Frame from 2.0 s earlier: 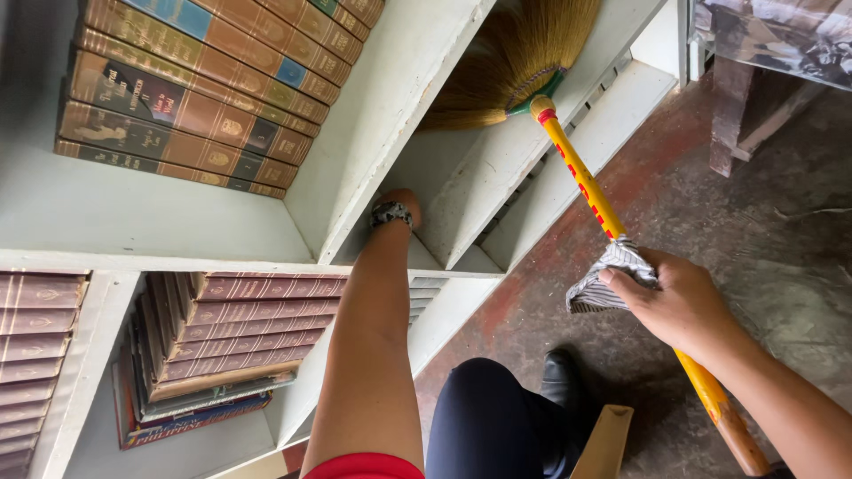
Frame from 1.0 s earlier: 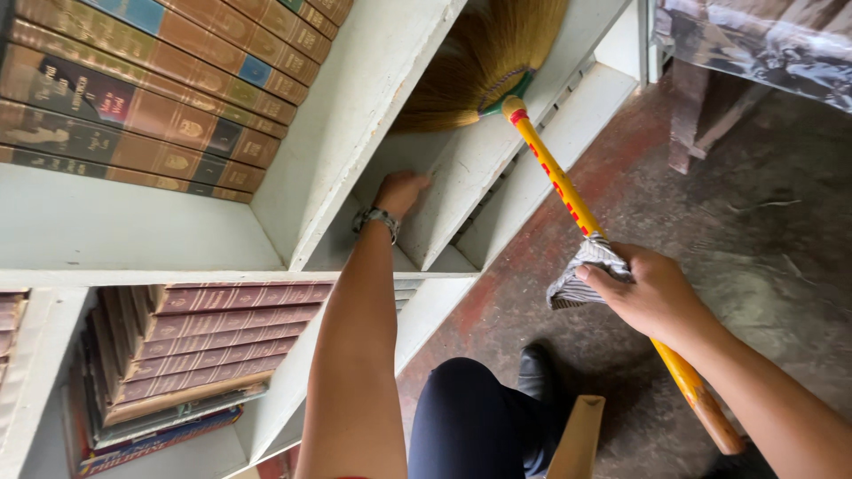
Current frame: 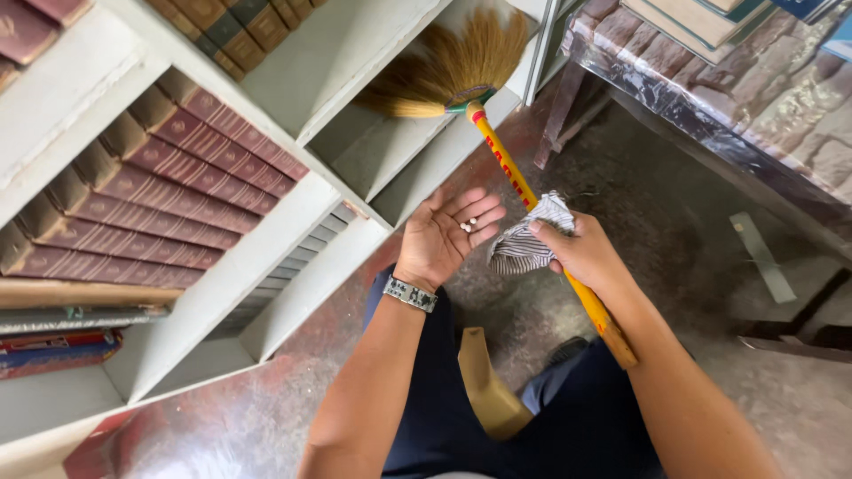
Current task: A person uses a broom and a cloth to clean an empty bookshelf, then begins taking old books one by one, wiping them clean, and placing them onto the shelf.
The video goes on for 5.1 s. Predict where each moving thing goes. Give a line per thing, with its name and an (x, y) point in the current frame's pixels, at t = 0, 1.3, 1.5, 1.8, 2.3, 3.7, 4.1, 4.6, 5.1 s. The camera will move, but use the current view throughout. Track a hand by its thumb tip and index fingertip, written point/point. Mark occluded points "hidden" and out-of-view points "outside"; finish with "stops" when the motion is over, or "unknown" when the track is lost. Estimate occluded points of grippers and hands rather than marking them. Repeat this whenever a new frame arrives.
straw broom with yellow handle: (491, 138) (397, 113) (422, 157) (468, 116) (443, 189) (615, 230) (471, 84) (546, 107) (561, 128)
gray striped cloth: (530, 237) (443, 186) (483, 214) (560, 209) (512, 248) (742, 319) (570, 181) (597, 192) (686, 245)
small white pellets: (469, 225) (419, 245) (418, 247) (417, 250) (410, 245) (429, 243) stops
left hand: (440, 200)/(484, 198) (413, 236)/(421, 226) (408, 237)/(414, 227) (414, 238)/(422, 232) (405, 234)/(414, 231) (426, 228)/(438, 224) (429, 235)/(440, 231) (425, 234)/(437, 232) (433, 229)/(444, 228)
right hand: (534, 237)/(541, 248) (457, 200)/(451, 185) (485, 207)/(479, 197) (572, 213)/(573, 212) (528, 247)/(511, 244) (748, 290)/(734, 291) (587, 170)/(576, 160) (605, 173)/(611, 162) (698, 242)/(709, 221)

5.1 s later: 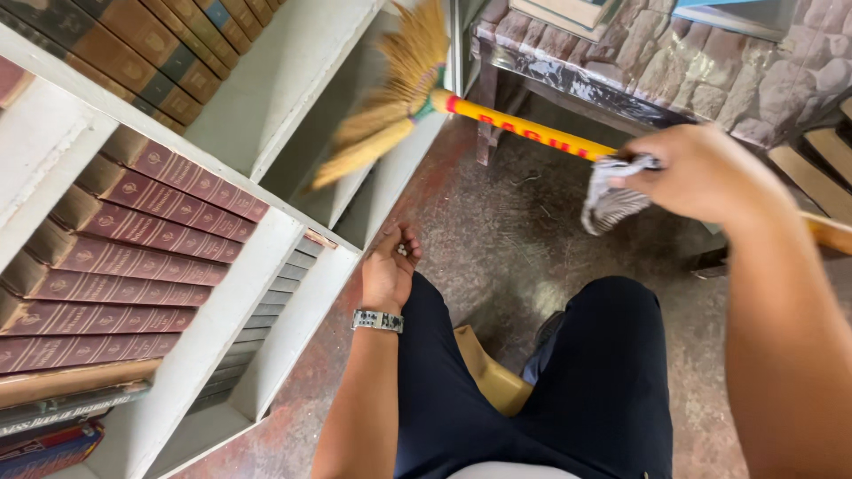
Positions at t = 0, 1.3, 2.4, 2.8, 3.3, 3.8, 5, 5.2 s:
straw broom with yellow handle: (487, 116) (459, 89) (384, 184) (535, 156) (488, 166) (547, 239) (509, 250) (509, 250)
gray striped cloth: (614, 190) (501, 158) (469, 217) (655, 212) (570, 218) (631, 288) hidden hidden
left hand: (398, 235)/(409, 233) (391, 244)/(404, 238) (387, 239)/(398, 232) (404, 234)/(412, 230) (390, 241)/(400, 236) (403, 244)/(412, 239) (530, 255)/(532, 254) (536, 239)/(531, 233)
right hand: (621, 184)/(626, 167) (496, 152)/(502, 143) (467, 216)/(460, 214) (659, 198)/(654, 179) (570, 219)/(567, 207) (625, 300)/(620, 290) (654, 228)/(630, 222) (526, 247)/(507, 243)

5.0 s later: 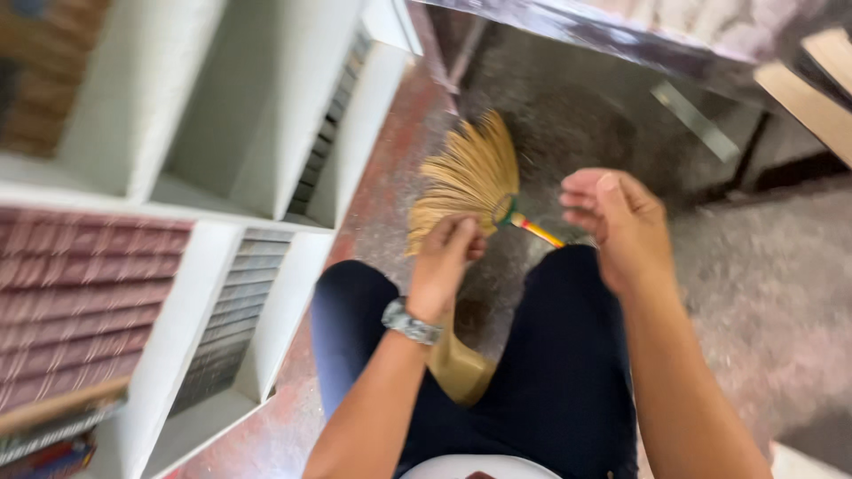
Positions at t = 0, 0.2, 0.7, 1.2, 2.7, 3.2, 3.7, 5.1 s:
left hand: (471, 230)/(479, 226) (459, 220)/(461, 210) (433, 269)/(412, 240) (322, 268)/(328, 265) (285, 358)/(295, 355) (342, 254)/(348, 249) (427, 156)/(428, 154) (414, 158)/(414, 148)
right hand: (608, 184)/(582, 179) (460, 225)/(441, 222) (392, 211)/(376, 226) (366, 241)/(361, 243) unknown

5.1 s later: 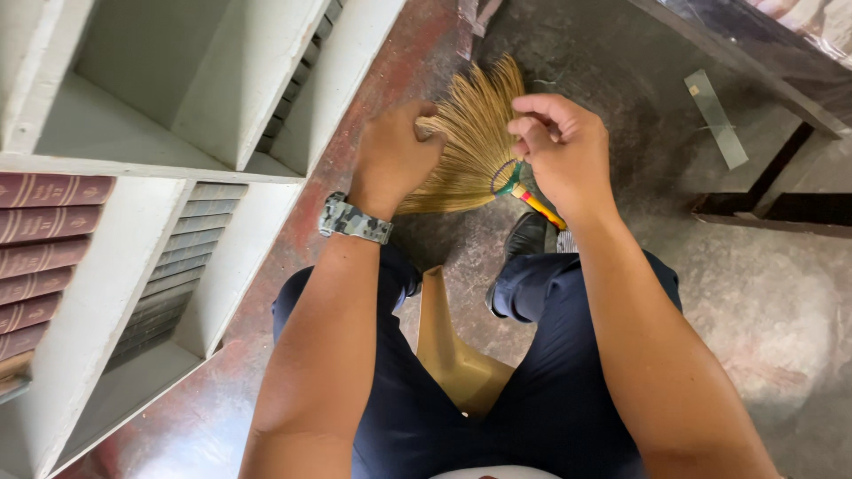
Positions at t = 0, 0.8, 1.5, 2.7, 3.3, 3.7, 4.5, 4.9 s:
straw broom with yellow handle: (539, 208) (539, 208) (539, 208) (539, 208) (540, 207) (535, 218) (498, 101) outside
gray striped cloth: (566, 241) (566, 241) (566, 241) (552, 154) (475, 161) (491, 205) (471, 215) (488, 224)
left hand: (441, 136)/(440, 119) (457, 137)/(457, 120) (486, 201)/(476, 126) (499, 188)/(491, 152) (478, 190)/(466, 184) (489, 221)/(487, 216) (473, 221)/(462, 219) (451, 166)/(449, 160)
right hand: (522, 134)/(513, 117) (496, 138)/(508, 111) (579, 182)/(575, 175) (564, 177)/(570, 167) (553, 218)/(558, 209) (555, 244)/(563, 230) (578, 207)/(558, 140) (296, 88)/(247, 38)

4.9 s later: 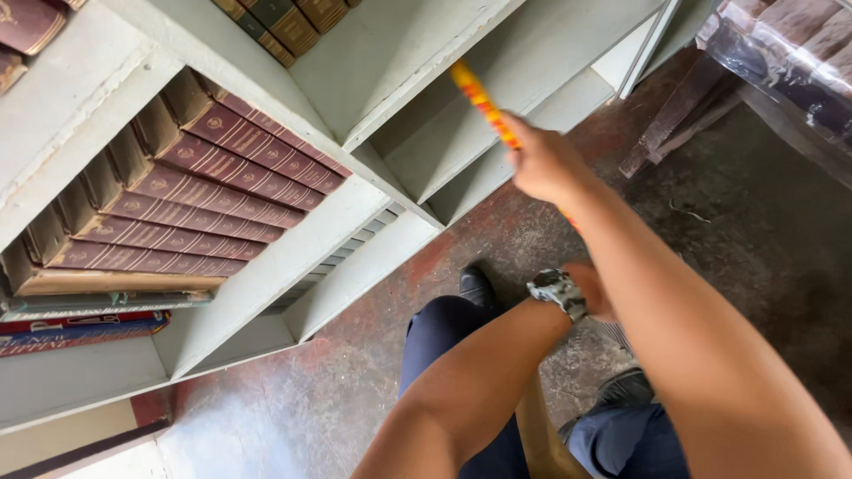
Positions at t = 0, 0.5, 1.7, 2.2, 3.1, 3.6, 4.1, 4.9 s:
straw broom with yellow handle: (471, 88) (479, 78) (630, 175) (573, 195) (515, 96) (536, 53) (599, 118) (585, 88)
gray striped cloth: (612, 333) hidden (600, 321) (600, 322) (628, 337) hidden hidden hidden
left hand: (593, 266)/(592, 260) (551, 289)/(561, 287) (580, 313)/(568, 315) (586, 311)/(577, 317) (601, 304)/(580, 311) (565, 323)/(546, 322) (593, 314)/(574, 308) (587, 269)/(579, 274)
right hand: (508, 165)/(488, 122) (524, 152)/(519, 114) (727, 254)/(695, 224) (649, 262)/(616, 236) (559, 202)/(559, 157) (541, 159)/(555, 143) (562, 188)/(559, 171) (629, 175)/(625, 147)

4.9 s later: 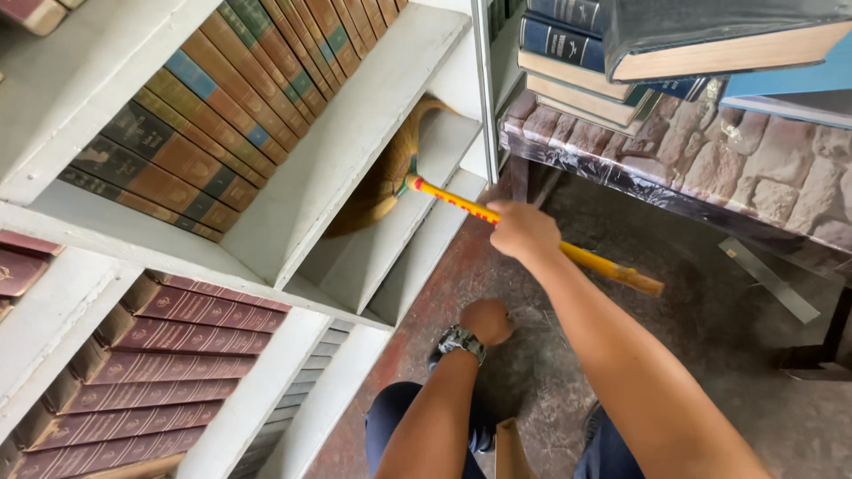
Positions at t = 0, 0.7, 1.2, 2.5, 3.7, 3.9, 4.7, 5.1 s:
straw broom with yellow handle: (442, 196) (551, 294) (618, 310) (610, 306) stops
gray striped cloth: hidden (511, 348) (517, 340) (398, 255) (358, 227) (353, 224) (330, 202) (443, 230)
left hand: (507, 323)/(504, 330) (508, 338)/(496, 338) (520, 344)/(513, 331) (393, 266)/(378, 269) (320, 244)/(311, 246) (366, 247)/(347, 238) (341, 207)/(322, 205) (440, 251)/(439, 240)
right hand: (496, 242)/(488, 225) (636, 315)/(613, 306) (682, 341)/(684, 350) (528, 339)/(526, 331) (587, 398)/(562, 369) (581, 395)/(559, 352) (580, 368)/(563, 338) (581, 353)/(564, 330)

